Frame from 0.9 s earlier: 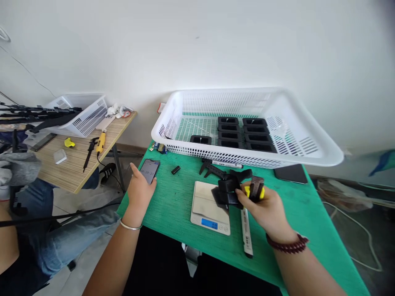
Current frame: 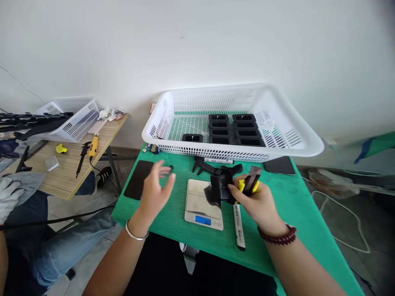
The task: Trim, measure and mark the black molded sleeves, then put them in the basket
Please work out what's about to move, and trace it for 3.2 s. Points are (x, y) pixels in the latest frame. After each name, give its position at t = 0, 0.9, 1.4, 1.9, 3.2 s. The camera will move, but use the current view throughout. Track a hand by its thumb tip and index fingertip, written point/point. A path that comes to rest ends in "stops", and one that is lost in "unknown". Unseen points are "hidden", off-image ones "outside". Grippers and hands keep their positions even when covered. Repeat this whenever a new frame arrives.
black molded sleeve: (222, 187) (198, 171) (197, 175) (194, 174) (192, 168)
yellow and black utility knife: (249, 183) (226, 187) (231, 186) (232, 181) (269, 173)
left hand: (173, 174)/(165, 161) (194, 166)/(197, 165) (193, 166)/(198, 169) (191, 165)/(195, 169) (193, 163)/(193, 164)
right hand: (227, 185)/(239, 193) (222, 186)/(221, 185) (225, 186)/(226, 183) (225, 182)/(227, 180) (261, 165)/(260, 173)

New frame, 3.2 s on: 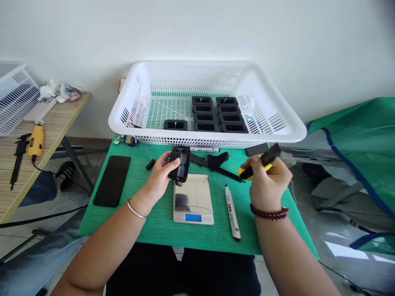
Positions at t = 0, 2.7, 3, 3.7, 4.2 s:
yellow and black utility knife: (259, 163) hidden (281, 159) (303, 178) (313, 191)
left hand: (181, 158)/(179, 159) (178, 156)/(176, 155) (175, 154)/(173, 153) (176, 154)/(173, 153) (179, 155)/(175, 155)

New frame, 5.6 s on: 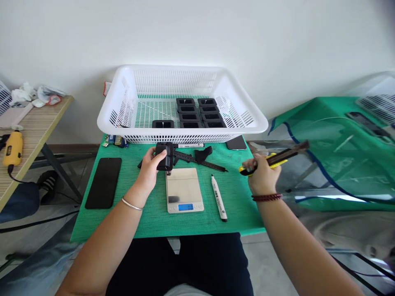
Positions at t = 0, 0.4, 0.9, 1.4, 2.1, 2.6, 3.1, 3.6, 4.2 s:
yellow and black utility knife: (273, 160) (272, 172) (292, 165) (198, 158) (195, 167) (195, 165) (193, 166) stops
left hand: (167, 151)/(164, 151) (167, 151)/(164, 151) (163, 149)/(160, 150) (157, 145)/(161, 147) (163, 147)/(165, 149) stops
right hand: (253, 153)/(259, 165) (248, 163)/(255, 176) (286, 160)/(270, 172) (191, 161)/(188, 156) (185, 170)/(193, 170) (186, 167)/(194, 168) stops

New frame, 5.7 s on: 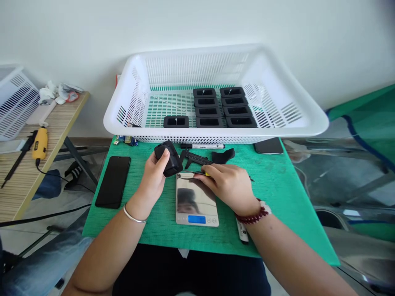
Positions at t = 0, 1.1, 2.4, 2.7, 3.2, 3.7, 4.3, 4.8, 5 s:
black molded sleeve: (169, 159) (177, 167) (172, 160) (171, 156) (171, 157) (171, 156) (169, 155) (171, 155) (174, 158)
yellow and black utility knife: (207, 173) (213, 166) (210, 167) (207, 176) (207, 171) (206, 172) (206, 170) (209, 168) (216, 162)
left hand: (168, 149)/(170, 149) (178, 156)/(182, 153) (173, 152)/(169, 149) (168, 150)/(166, 148) (172, 152)/(169, 150) (167, 150)/(168, 148) (169, 150)/(167, 146) (169, 149)/(170, 147) (170, 151)/(172, 149)
right hand: (196, 175)/(206, 176) (203, 166)/(210, 166) (201, 169)/(210, 169) (198, 178)/(205, 175) (200, 170)/(202, 167) (201, 170)/(203, 168) (201, 170)/(202, 168) (204, 167)/(205, 164) (209, 161)/(211, 160)

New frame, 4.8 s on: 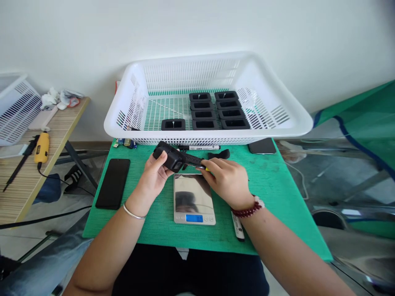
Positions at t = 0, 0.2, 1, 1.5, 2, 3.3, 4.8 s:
black molded sleeve: (169, 156) (172, 159) (170, 160) (170, 161) (173, 165) (170, 163) (167, 159)
yellow and black utility knife: (206, 169) (212, 163) (213, 169) (210, 175) (215, 168) (205, 178) (211, 169)
left hand: (166, 151)/(167, 149) (168, 152)/(170, 151) (167, 153)/(166, 152) (166, 152)/(165, 151) (172, 160)/(171, 153) (158, 150)/(165, 155) (160, 150)/(162, 155)
right hand: (200, 168)/(201, 165) (205, 162)/(207, 161) (204, 168)/(209, 168) (198, 175)/(205, 175) (203, 169)/(209, 170) (195, 180)/(198, 176) (200, 170)/(203, 168)

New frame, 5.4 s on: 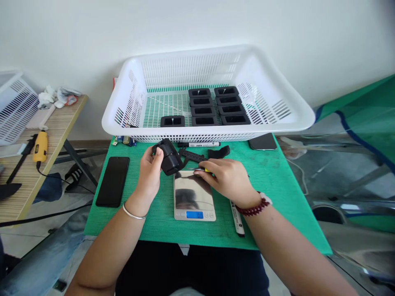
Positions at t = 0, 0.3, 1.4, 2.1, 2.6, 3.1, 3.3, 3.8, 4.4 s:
black molded sleeve: (169, 157) (169, 159) (174, 166) (169, 161) (174, 167) (175, 170) (176, 177) (176, 167) (178, 167)
yellow and black utility knife: (206, 171) (207, 173) (211, 166) (213, 174) (208, 177) (212, 172) (215, 165) (218, 162) (219, 158)
left hand: (160, 147)/(163, 154) (159, 147)/(165, 152) (171, 151)/(172, 159) (162, 146)/(166, 156) (167, 151)/(173, 162) (168, 153)/(175, 162) (175, 158)/(179, 168) (179, 167)/(179, 160) (172, 157)/(180, 154)
right hand: (198, 170)/(202, 169) (198, 173)/(201, 172) (200, 168)/(205, 168) (199, 174)/(202, 172) (198, 178)/(201, 174) (200, 172)/(201, 169) (204, 166)/(204, 164) (206, 163)/(206, 161) (208, 159)/(209, 158)

